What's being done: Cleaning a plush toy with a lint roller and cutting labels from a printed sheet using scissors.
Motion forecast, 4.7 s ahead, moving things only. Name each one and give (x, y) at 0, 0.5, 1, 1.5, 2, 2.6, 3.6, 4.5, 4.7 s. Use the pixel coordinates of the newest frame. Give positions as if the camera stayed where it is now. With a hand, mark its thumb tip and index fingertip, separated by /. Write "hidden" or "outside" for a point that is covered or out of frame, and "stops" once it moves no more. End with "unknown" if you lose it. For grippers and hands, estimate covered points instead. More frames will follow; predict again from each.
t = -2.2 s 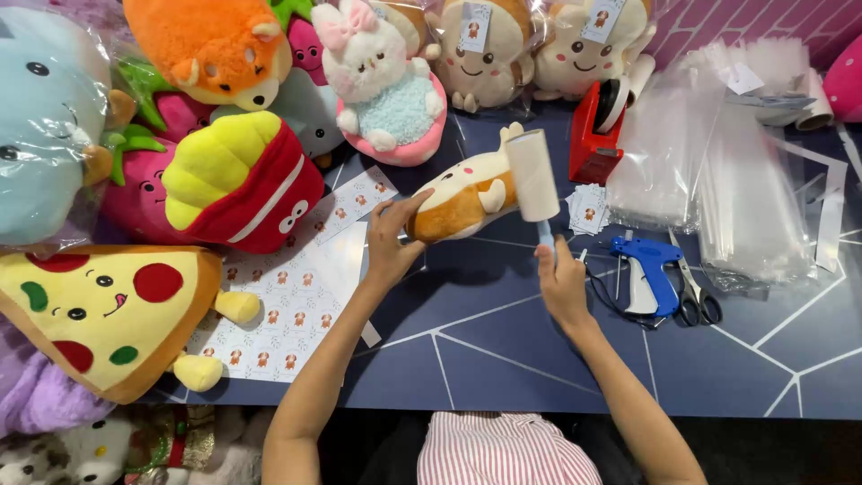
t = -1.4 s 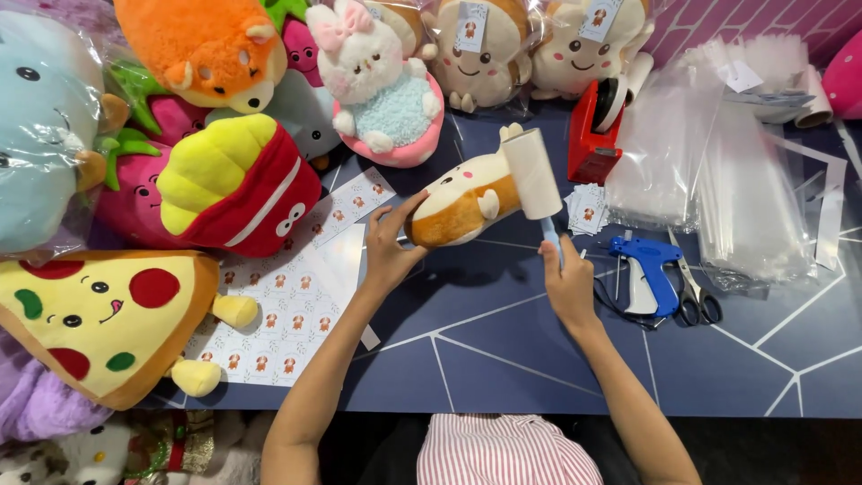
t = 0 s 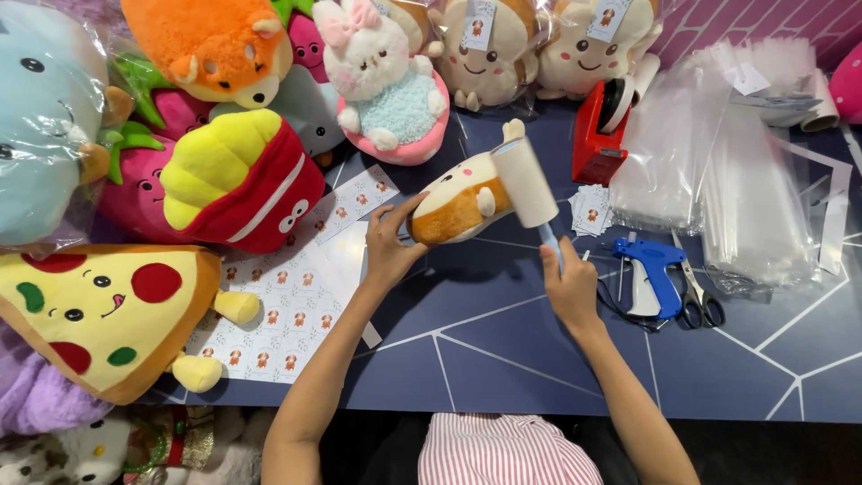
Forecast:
lint roller with blue handle: (528, 193) (526, 195) (537, 188) (530, 193) (546, 183) (555, 181) (535, 193) (557, 177) (541, 186)
right hand: (545, 248)/(552, 256) (546, 244)/(546, 260) (554, 240)/(553, 257) (550, 242)/(556, 264) (560, 238)/(552, 258) (564, 240)/(556, 256) (548, 247)/(553, 261) (568, 233)/(557, 256) (562, 237)/(555, 258)

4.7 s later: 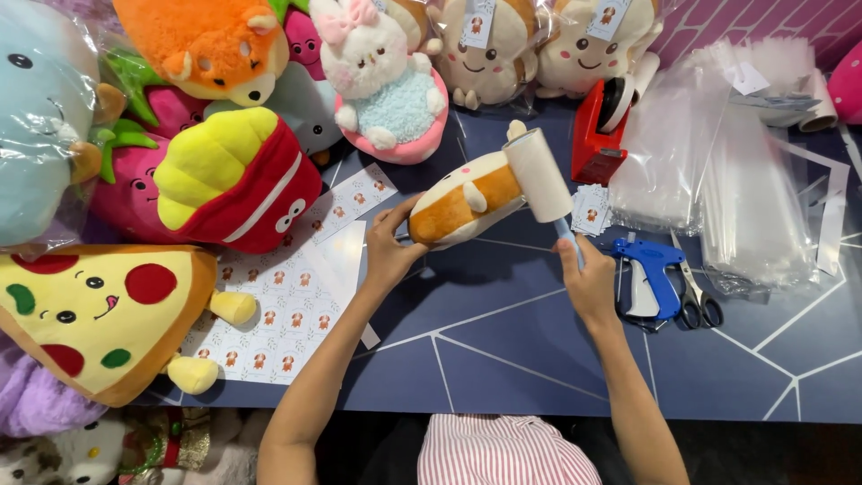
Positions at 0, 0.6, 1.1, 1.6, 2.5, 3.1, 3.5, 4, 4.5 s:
toast-shaped plush toy: (467, 198) (469, 199) (469, 198) (475, 199) (507, 180) (487, 179) (479, 178) stops
lint roller with blue handle: (543, 186) (546, 184) (553, 180) (558, 180) (581, 173) (538, 192) (548, 173) (533, 182) (527, 187)
left hand: (442, 240)/(423, 197) (441, 242)/(423, 196) (443, 239)/(422, 190) (447, 244)/(407, 170) (504, 215)/(488, 167) (483, 215)/(477, 166) (481, 212)/(475, 166) (474, 209)/(469, 164) (456, 207)/(449, 164)
right hand: (564, 238)/(557, 259) (565, 237)/(552, 259) (563, 236)/(548, 260) (568, 237)/(551, 261) (585, 237)/(570, 257) (553, 250)/(565, 262) (570, 239)/(586, 242) (550, 245)/(561, 251) (544, 246)/(547, 261)

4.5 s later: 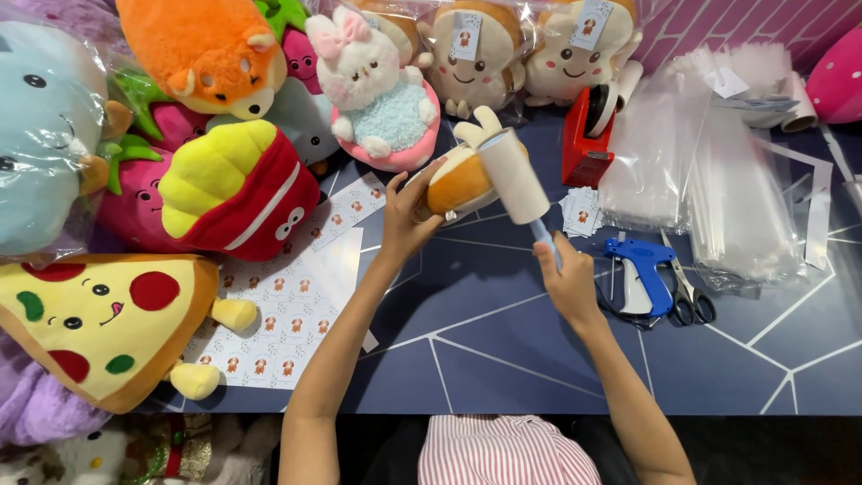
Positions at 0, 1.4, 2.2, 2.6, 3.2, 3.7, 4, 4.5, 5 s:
toast-shaped plush toy: (467, 178) (454, 186) (453, 190) (449, 193) (457, 190) (461, 188) (457, 188) (456, 184) (471, 183)
lint roller with blue handle: (519, 187) (524, 195) (535, 182) (527, 192) (537, 182) (540, 182) (514, 202) (520, 194) (550, 181)
left hand: (450, 208)/(442, 166) (429, 223)/(418, 182) (440, 227)/(429, 187) (442, 227)/(431, 187) (440, 227)/(431, 188) (439, 222)/(419, 173) (438, 222)/(414, 179) (439, 219)/(413, 176) (451, 221)/(435, 184)
right hand: (537, 243)/(541, 259) (534, 250)/(528, 264) (555, 235)/(556, 253) (547, 237)/(554, 255) (551, 236)/(543, 260) (550, 240)/(539, 262) (529, 254)/(532, 259) (534, 248)/(525, 265) (554, 236)/(538, 260)

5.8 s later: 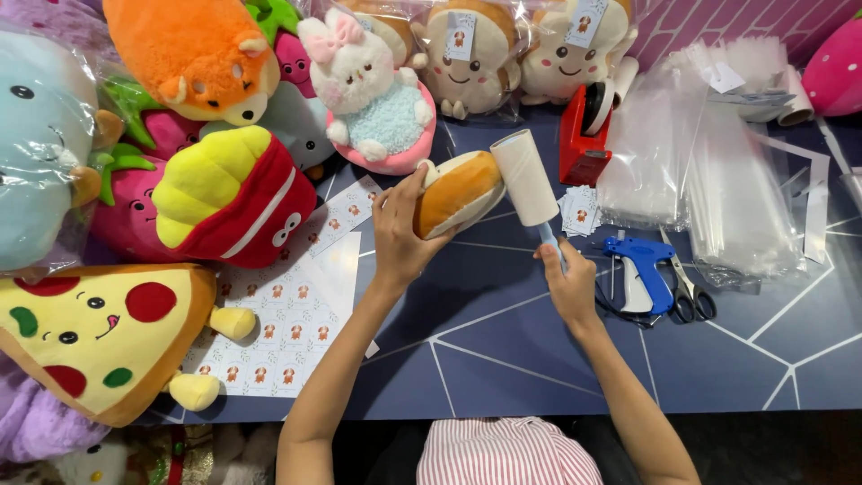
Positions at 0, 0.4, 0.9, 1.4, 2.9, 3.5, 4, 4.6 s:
lint roller with blue handle: (528, 189) (521, 193) (528, 194) (536, 198) (521, 217) (542, 195) (531, 212) (521, 201)
left hand: (460, 223)/(425, 165) (448, 218)/(427, 178) (449, 226)/(434, 190) (451, 234)/(445, 198) (451, 231)/(444, 193) (470, 219)/(469, 176) (474, 220)/(476, 168) (464, 228)/(433, 180)
right hand: (546, 243)/(538, 262) (543, 243)/(553, 266) (555, 244)/(565, 249) (571, 245)/(576, 243) (561, 257)/(568, 253) (575, 243)/(588, 238) (567, 254)/(579, 246) (544, 250)/(554, 256)

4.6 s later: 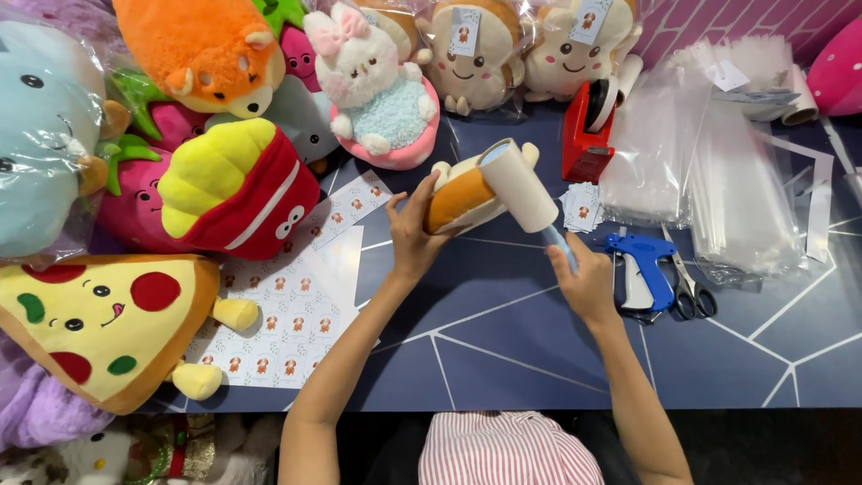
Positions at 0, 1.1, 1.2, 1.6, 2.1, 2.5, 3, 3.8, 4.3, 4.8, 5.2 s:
toast-shaped plush toy: (471, 193) (458, 196) (458, 199) (463, 198) (460, 197) (461, 195) (456, 193) stops
lint roller with blue handle: (524, 195) (523, 185) (522, 190) (533, 178) (523, 184) (531, 181) (518, 185) (516, 188) (521, 187) (494, 205) (505, 199)
left hand: (467, 222)/(436, 173) (447, 228)/(445, 198) (448, 228)/(443, 196) (452, 231)/(433, 190) (448, 231)/(415, 184) (450, 233)/(413, 181) (454, 227)/(410, 158) (461, 211)/(435, 168) (460, 209)/(433, 169) stops
right hand: (546, 245)/(556, 251) (545, 235)/(554, 255) (542, 240)/(551, 261) (550, 232)/(547, 254) (539, 240)/(550, 254) (540, 238)/(544, 254) (525, 246)/(542, 241) (527, 247)/(537, 240) (528, 244)/(520, 261) (508, 257)/(505, 270) (517, 252)/(512, 264)

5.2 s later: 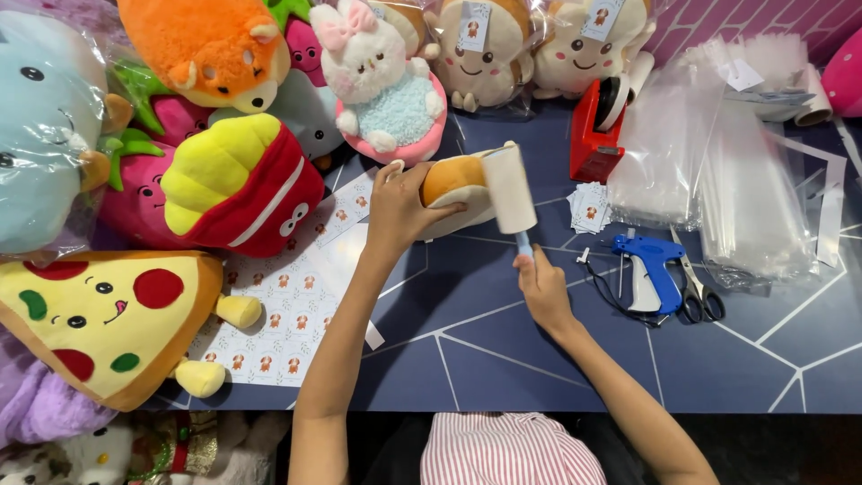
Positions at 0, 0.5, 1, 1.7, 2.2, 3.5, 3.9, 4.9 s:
toast-shaped plush toy: (461, 191) (461, 191) (460, 191) (462, 188) (469, 182) (480, 190) (483, 188) (466, 197)
lint roller with blue handle: (512, 199) (496, 211) (498, 207) (532, 186) (541, 184) (547, 180) (556, 177) (532, 190)
left hand: (460, 209)/(435, 169) (458, 209)/(435, 169) (460, 209)/(434, 169) (462, 201)/(433, 169) (461, 207)/(432, 167) (476, 224)/(463, 169) (469, 221)/(466, 174) (458, 229)/(451, 190)
right hand: (523, 254)/(517, 265) (513, 263)/(521, 256) (516, 258)/(522, 254) (541, 242)/(525, 263) (550, 243)/(539, 261) (566, 238)/(552, 259) (567, 236)/(554, 258) (553, 245)/(547, 268)

